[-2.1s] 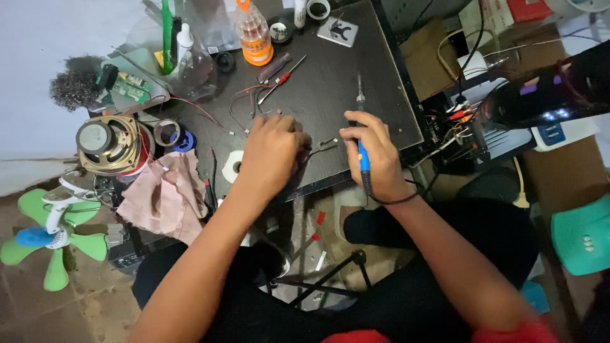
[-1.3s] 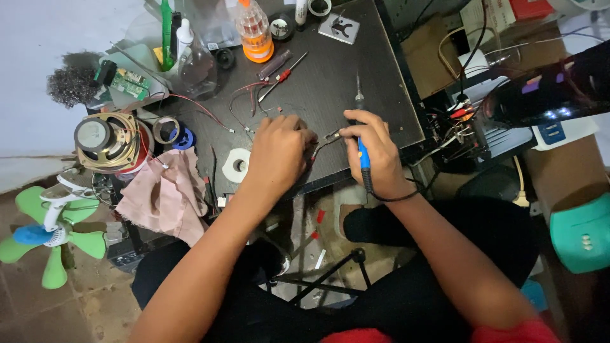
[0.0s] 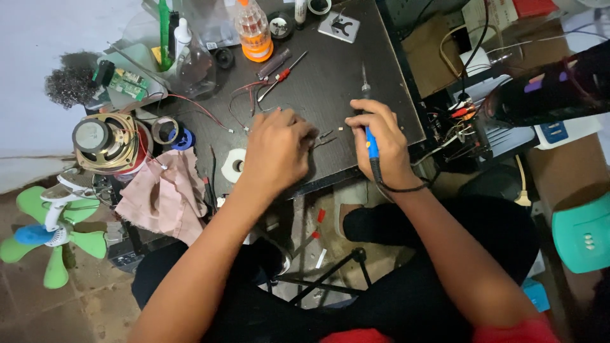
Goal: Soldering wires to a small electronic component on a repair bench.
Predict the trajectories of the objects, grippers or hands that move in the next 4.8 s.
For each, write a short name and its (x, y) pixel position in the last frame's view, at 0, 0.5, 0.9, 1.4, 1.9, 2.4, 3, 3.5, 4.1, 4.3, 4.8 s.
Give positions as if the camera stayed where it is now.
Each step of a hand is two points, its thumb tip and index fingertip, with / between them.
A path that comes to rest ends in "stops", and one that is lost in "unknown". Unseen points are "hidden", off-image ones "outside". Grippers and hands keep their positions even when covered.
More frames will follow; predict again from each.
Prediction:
blue-handled soldering iron: (368, 120) (361, 126) (363, 125) (361, 128) (359, 129) (361, 129) (360, 128) (371, 120) (403, 102) (421, 91) (424, 85)
black-handled pliers: (315, 144) (272, 142) (272, 142) (315, 143) (317, 142) (318, 142) (318, 143) (319, 142) (317, 142) stops
left hand: (309, 145)/(311, 135) (335, 148)/(337, 136) (333, 146)/(333, 138) (306, 143)/(309, 138) (308, 142)/(314, 140) (311, 141)/(315, 138) (325, 166)/(313, 132) (310, 173)/(303, 135) (297, 181)/(290, 132) (296, 182)/(289, 133) (293, 114)/(290, 106)
right hand: (357, 125)/(349, 125) (351, 131)/(342, 130) (353, 131)/(343, 131) (351, 133)/(342, 132) (347, 136)/(339, 133) (348, 135)/(341, 133) (348, 134)/(341, 132) (360, 127)/(349, 126) (399, 108)/(389, 103) (421, 91)/(426, 77) (442, 81)/(434, 69)

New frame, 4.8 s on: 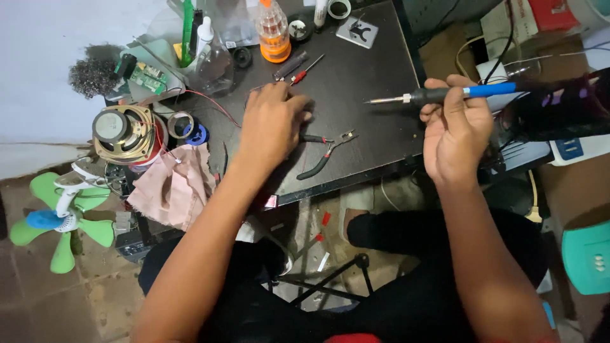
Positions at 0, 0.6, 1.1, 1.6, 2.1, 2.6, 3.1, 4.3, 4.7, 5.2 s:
blue-handled soldering iron: (440, 94) (418, 97) (416, 94) (414, 93) (412, 94) stops
left hand: (307, 116)/(304, 108) (338, 123)/(345, 126) (340, 119)/(345, 124) (338, 120)/(339, 130) (339, 122)/(345, 129) stops
right hand: (459, 90)/(452, 79) (435, 81)/(421, 74) (431, 78)/(419, 71) (426, 80)/(417, 72) (421, 80)/(415, 73) stops

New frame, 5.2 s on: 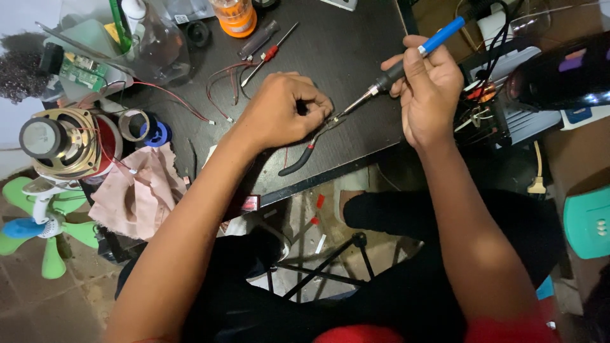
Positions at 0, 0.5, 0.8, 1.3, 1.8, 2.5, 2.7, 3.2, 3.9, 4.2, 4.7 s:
blue-handled soldering iron: (401, 69) (402, 68) (402, 68) (401, 68) (403, 68) (408, 67) (408, 67) (409, 68) (414, 66) (415, 64) (418, 70)
black-handled pliers: (310, 144) (310, 144) (310, 144) (310, 144) (310, 144) (310, 144) (310, 144) (310, 144) (310, 144) (317, 133) (319, 136)
left hand: (324, 109)/(329, 115) (324, 109)/(328, 116) (326, 108)/(328, 114) (324, 108)/(329, 115) (325, 108)/(329, 115) (319, 107)/(325, 116) (323, 107)/(328, 115) (322, 107)/(329, 112) (314, 137)/(304, 139) (302, 145)/(306, 137) (326, 152)/(310, 140)
right hand: (411, 50)/(405, 43) (409, 50)/(405, 41) (410, 49)/(405, 42) (409, 51)/(404, 42) (413, 49)/(406, 42) (420, 48)/(412, 40) (419, 49)/(413, 40) (421, 47)/(413, 40) (430, 48)/(420, 43) (431, 46)/(421, 41) (432, 50)/(425, 43)

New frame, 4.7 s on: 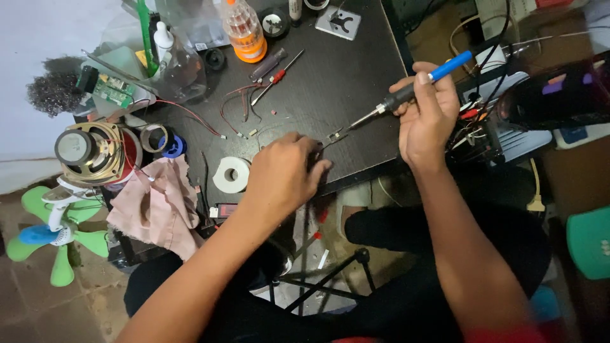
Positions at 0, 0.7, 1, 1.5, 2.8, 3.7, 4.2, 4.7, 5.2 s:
blue-handled soldering iron: (410, 91) (420, 88) (420, 85) (433, 79) (350, 191) (355, 195) (357, 193) (354, 196) (362, 186)
black-handled pliers: (320, 150) (312, 153) (268, 155) stops
tiny electronic component: (337, 135) (337, 135) (337, 135) hidden (319, 192) (320, 194) (322, 194) (318, 195) (322, 187)
left hand: (326, 165)/(312, 154) (295, 172)/(289, 166) (334, 152)/(328, 144) (343, 147)/(337, 142) (323, 207)/(312, 192) (322, 208)/(327, 189) (324, 209)/(328, 188) (319, 213)/(331, 194) (322, 201)/(331, 183)
right hand: (422, 75)/(416, 68) (436, 72)/(428, 64) (437, 72)/(431, 63) (452, 69)/(448, 64) (325, 210)/(346, 201) (324, 207)/(352, 210) (329, 208)/(356, 211) (323, 206)/(353, 211) (331, 202)/(363, 206)

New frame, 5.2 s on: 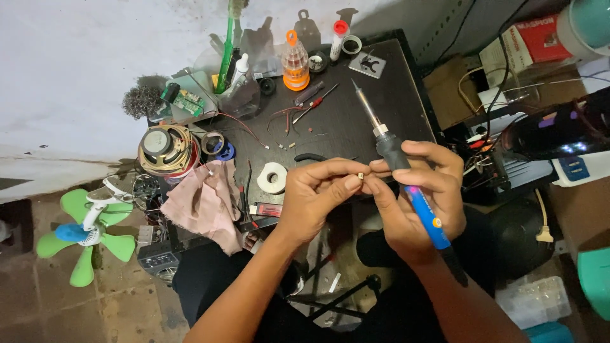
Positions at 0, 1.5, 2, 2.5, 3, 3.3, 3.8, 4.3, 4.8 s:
blue-handled soldering iron: (398, 163) (391, 158) (391, 157) (398, 158) (397, 158) (400, 159) (430, 139) (475, 135) (471, 135)
left hand: (364, 180)/(369, 169) (358, 167)/(369, 165) (356, 165)/(368, 162) (363, 173)/(372, 168) (360, 172)/(368, 172) (360, 176)/(369, 170) (331, 162)/(341, 153) (337, 151)/(340, 144) (356, 159)/(357, 161)
right hand: (373, 176)/(399, 176) (368, 170)/(389, 171) (369, 168)/(386, 170) (376, 175)/(398, 176) (370, 174)/(398, 166) (375, 173)/(402, 168) (409, 154)/(429, 151) (455, 145)/(479, 135) (452, 148)/(474, 137)

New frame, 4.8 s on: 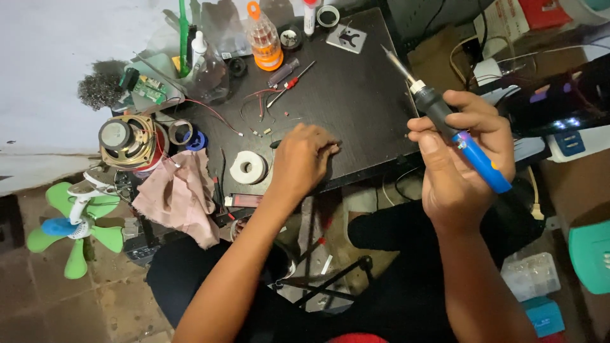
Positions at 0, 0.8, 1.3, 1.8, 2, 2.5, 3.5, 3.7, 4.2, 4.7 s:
blue-handled soldering iron: (445, 119) (441, 118) (441, 120) (442, 121) (444, 121) (446, 120) (441, 123) (433, 120) (388, 142) (369, 140)
black-handled pliers: (276, 145) (276, 145) (327, 150) (335, 149) (329, 149) (333, 146) (279, 146) (279, 146) (312, 153) (314, 153)
left hand: (333, 145)/(334, 147) (327, 156)/(330, 142) (320, 155)/(324, 147) (336, 159)/(335, 141) (324, 157)/(328, 141) (329, 160)/(335, 143) (343, 141)/(336, 141) (339, 142)/(335, 142) (297, 165)/(301, 162) (303, 162)/(307, 157)
right hand: (425, 134)/(448, 121) (422, 132)/(442, 120) (424, 134)/(443, 124) (424, 135)/(445, 123) (428, 135)/(445, 123) (429, 135)/(447, 124) (423, 136)/(442, 125) (418, 135)/(432, 123) (373, 140)/(359, 144) (357, 137)/(347, 143)

